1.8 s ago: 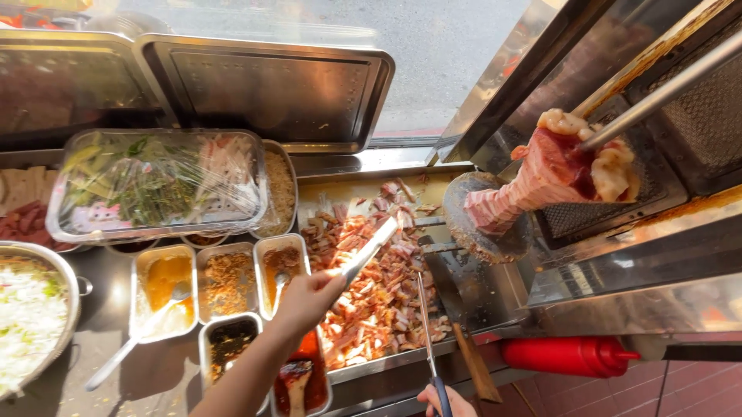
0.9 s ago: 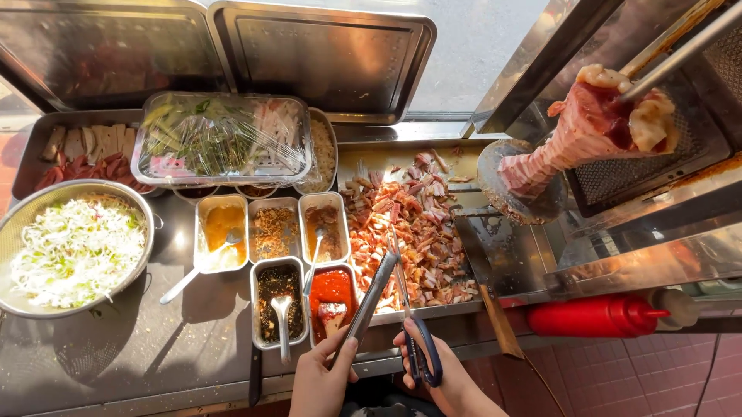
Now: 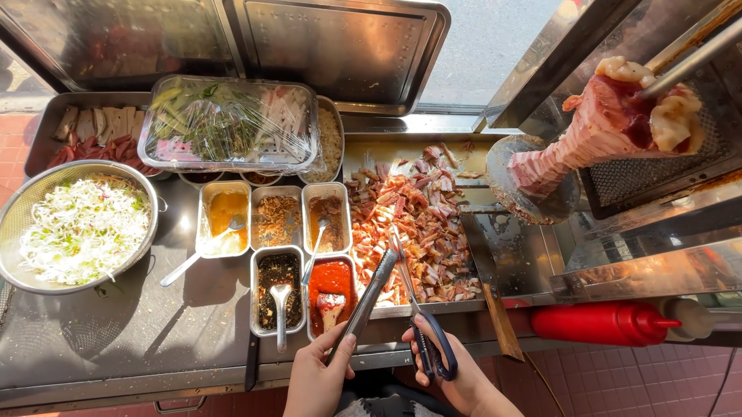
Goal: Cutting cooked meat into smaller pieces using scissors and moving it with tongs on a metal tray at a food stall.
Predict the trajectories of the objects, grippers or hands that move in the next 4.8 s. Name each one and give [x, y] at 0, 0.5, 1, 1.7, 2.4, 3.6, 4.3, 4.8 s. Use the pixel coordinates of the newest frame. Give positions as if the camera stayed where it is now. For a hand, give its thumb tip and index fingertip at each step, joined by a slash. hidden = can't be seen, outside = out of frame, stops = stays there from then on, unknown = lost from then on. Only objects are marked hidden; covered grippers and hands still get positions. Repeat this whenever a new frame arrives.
metal tongs: [368, 300] [371, 300] [374, 300] [366, 303] [358, 304] [375, 277] [383, 267] [388, 259]
dark-handled kitchen scissors: [416, 309] [419, 309] [418, 308] [423, 316] [431, 322] [480, 333] [462, 324] [462, 326]
left hand: [353, 337]/[352, 323] [358, 337]/[358, 322] [360, 336]/[361, 324] [354, 336]/[354, 322] [344, 337]/[343, 316] [346, 292]/[349, 284] [353, 307]/[354, 315] [368, 271]/[354, 283]
right hand: [417, 315]/[403, 340] [420, 316]/[405, 339] [417, 314]/[404, 338] [417, 321]/[417, 347] [434, 327]/[425, 355] [478, 337]/[467, 357] [461, 330]/[452, 352] [462, 333]/[454, 356]

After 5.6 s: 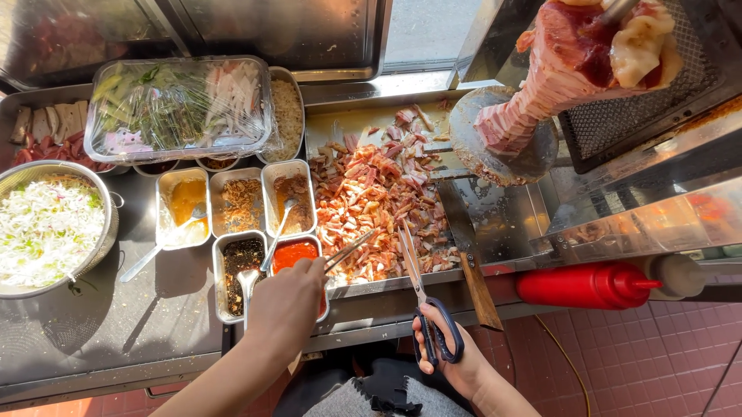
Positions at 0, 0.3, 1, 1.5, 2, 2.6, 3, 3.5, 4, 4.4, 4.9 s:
metal tongs: [339, 256] [324, 247] [334, 253] [335, 249] [337, 246] [354, 215] [357, 193] [353, 190] [347, 215] [339, 256] [324, 266]
dark-handled kitchen scissors: [422, 298] [417, 306] [433, 297] [438, 301] [443, 299] [447, 302] [446, 307] [433, 304] [428, 304] [407, 290] [402, 292]
piece of cooked meat: hidden hidden hidden hidden hidden hidden hidden hidden [385, 178] [379, 207] [362, 215]
left hand: [322, 282]/[314, 286] [300, 267]/[305, 262] [316, 289]/[325, 266] [332, 275]/[326, 250] [313, 280]/[318, 254] [338, 244]/[332, 223] [333, 223]/[343, 226] [332, 220]/[340, 225] [327, 234]/[335, 241] [313, 285]/[329, 289] [298, 297]/[310, 289]
right hand: [421, 304]/[412, 328] [420, 311]/[409, 338] [432, 305]/[420, 326] [437, 308]/[425, 330] [439, 305]/[429, 327] [443, 305]/[431, 328] [443, 310]/[431, 333] [430, 309]/[420, 333] [426, 309]/[416, 333] [402, 295]/[397, 323] [397, 301]/[394, 325]

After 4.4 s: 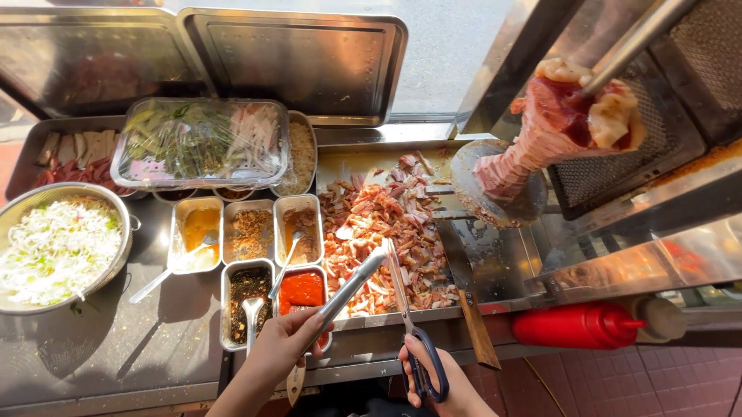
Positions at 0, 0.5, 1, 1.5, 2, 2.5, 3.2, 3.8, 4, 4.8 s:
metal tongs: [348, 290] [333, 298] [334, 301] [335, 298] [338, 302] [337, 303] [384, 279] [345, 258] [355, 271] [329, 281]
dark-handled kitchen scissors: [410, 327] [405, 328] [405, 330] [405, 332] [404, 329] [407, 332] [439, 343] [443, 354] [437, 350] [428, 333]
piece of cooked meat: [387, 244] [371, 251] [372, 253] [372, 251] [376, 255] [374, 259] hidden hidden hidden hidden
left hand: [322, 317]/[336, 322] [308, 328]/[318, 321] [310, 329]/[319, 323] [310, 329]/[318, 318] [313, 334]/[317, 321] [312, 335]/[317, 321] [365, 307]/[361, 283] [330, 277]/[335, 255] [332, 305]/[343, 277] [329, 322]/[334, 290]
right hand: [405, 331]/[400, 359] [400, 337]/[397, 361] [399, 339]/[397, 363] [404, 341]/[398, 366] [401, 337]/[396, 364] [402, 339]/[404, 366] [436, 347]/[428, 372] [439, 361]/[430, 383] [432, 356]/[424, 378] [427, 340]/[421, 364]

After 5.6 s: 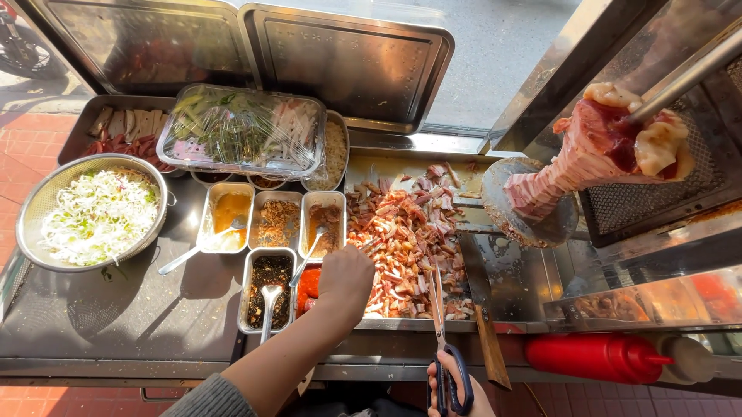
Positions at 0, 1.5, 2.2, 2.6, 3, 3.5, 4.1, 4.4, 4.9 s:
metal tongs: [368, 247] [340, 302] [363, 306] [361, 306] [365, 313] [362, 316] [365, 320] [360, 318] [359, 315]
dark-handled kitchen scissors: [442, 344] [405, 330] [420, 336] [421, 334] [418, 328] [409, 325] [412, 327] [414, 329] [411, 334]
piece of cooked meat: hidden [386, 260] [400, 266] [399, 264] [401, 270] [388, 269] [392, 274] [388, 269] [387, 266]
left hand: [348, 273]/[352, 282] [317, 330]/[329, 320] [344, 329]/[346, 322] [341, 328]/[349, 324] [343, 342]/[349, 332] [346, 346]/[347, 334] [346, 350]/[348, 338] [342, 350]/[345, 338] [341, 346]/[343, 334]
right hand: [438, 349]/[430, 372] [403, 334]/[394, 361] [415, 340]/[409, 367] [415, 339]/[411, 363] [418, 329]/[405, 357] [409, 328]/[398, 356] [411, 326]/[397, 353] [407, 331]/[403, 361] [414, 333]/[401, 366]

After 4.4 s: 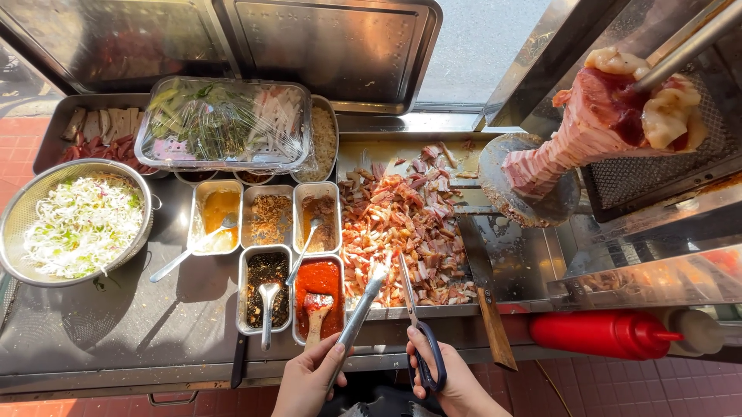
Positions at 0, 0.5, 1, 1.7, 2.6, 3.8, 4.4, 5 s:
metal tongs: [359, 313] [358, 309] [366, 315] [370, 319] [356, 300] [395, 221] [408, 207] [366, 232]
dark-handled kitchen scissors: [415, 321] [413, 326] [407, 320] [407, 321] [438, 325] [446, 337] [452, 340] [443, 337]
left hand: [343, 347]/[346, 334] [341, 343]/[343, 330] [348, 351]/[347, 336] [353, 355]/[353, 342] [343, 341]/[334, 316] [378, 246]/[377, 231] [379, 226]/[378, 234] [336, 259]/[361, 237]
right hand: [408, 324]/[406, 354] [416, 326]/[404, 360] [403, 322]/[395, 355] [404, 324]/[395, 355] [438, 330]/[425, 357] [442, 342]/[432, 367] [446, 342]/[436, 369] [438, 339]/[429, 366]

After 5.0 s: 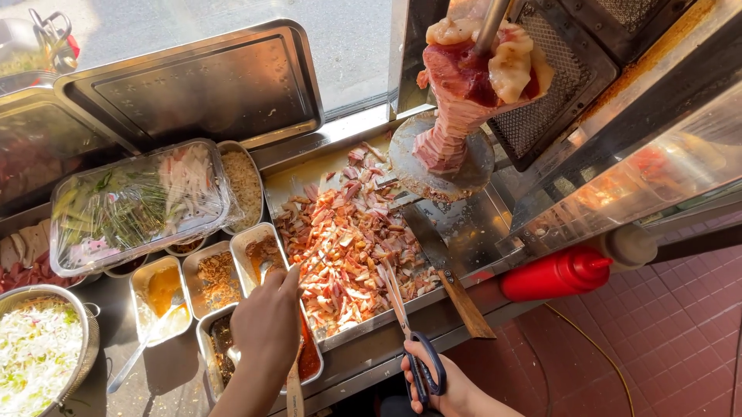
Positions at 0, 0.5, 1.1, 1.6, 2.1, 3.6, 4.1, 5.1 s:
metal tongs: [299, 264] [324, 227] [309, 302] [293, 325] [302, 333] [334, 349] [329, 349] [321, 349]
dark-handled kitchen scissors: [409, 335] [420, 343] [395, 336] [384, 343] stops
piece of cooked meat: hidden hidden [348, 254] [324, 271] [331, 276] [338, 282] [331, 281] [327, 287]
left hand: [277, 303]/[296, 271] [305, 248]/[311, 259] [286, 337]/[289, 319] [275, 363]/[280, 346] [280, 369]/[288, 354] [328, 385]/[333, 377] [323, 381]/[327, 373] [316, 389]/[315, 374]
right hand: [404, 339]/[404, 369] [415, 347]/[412, 377] [395, 341]/[399, 371] [380, 348]/[386, 377] [381, 350]/[387, 378] [372, 349]/[376, 370] [372, 351]/[377, 375] [374, 347]/[385, 374]

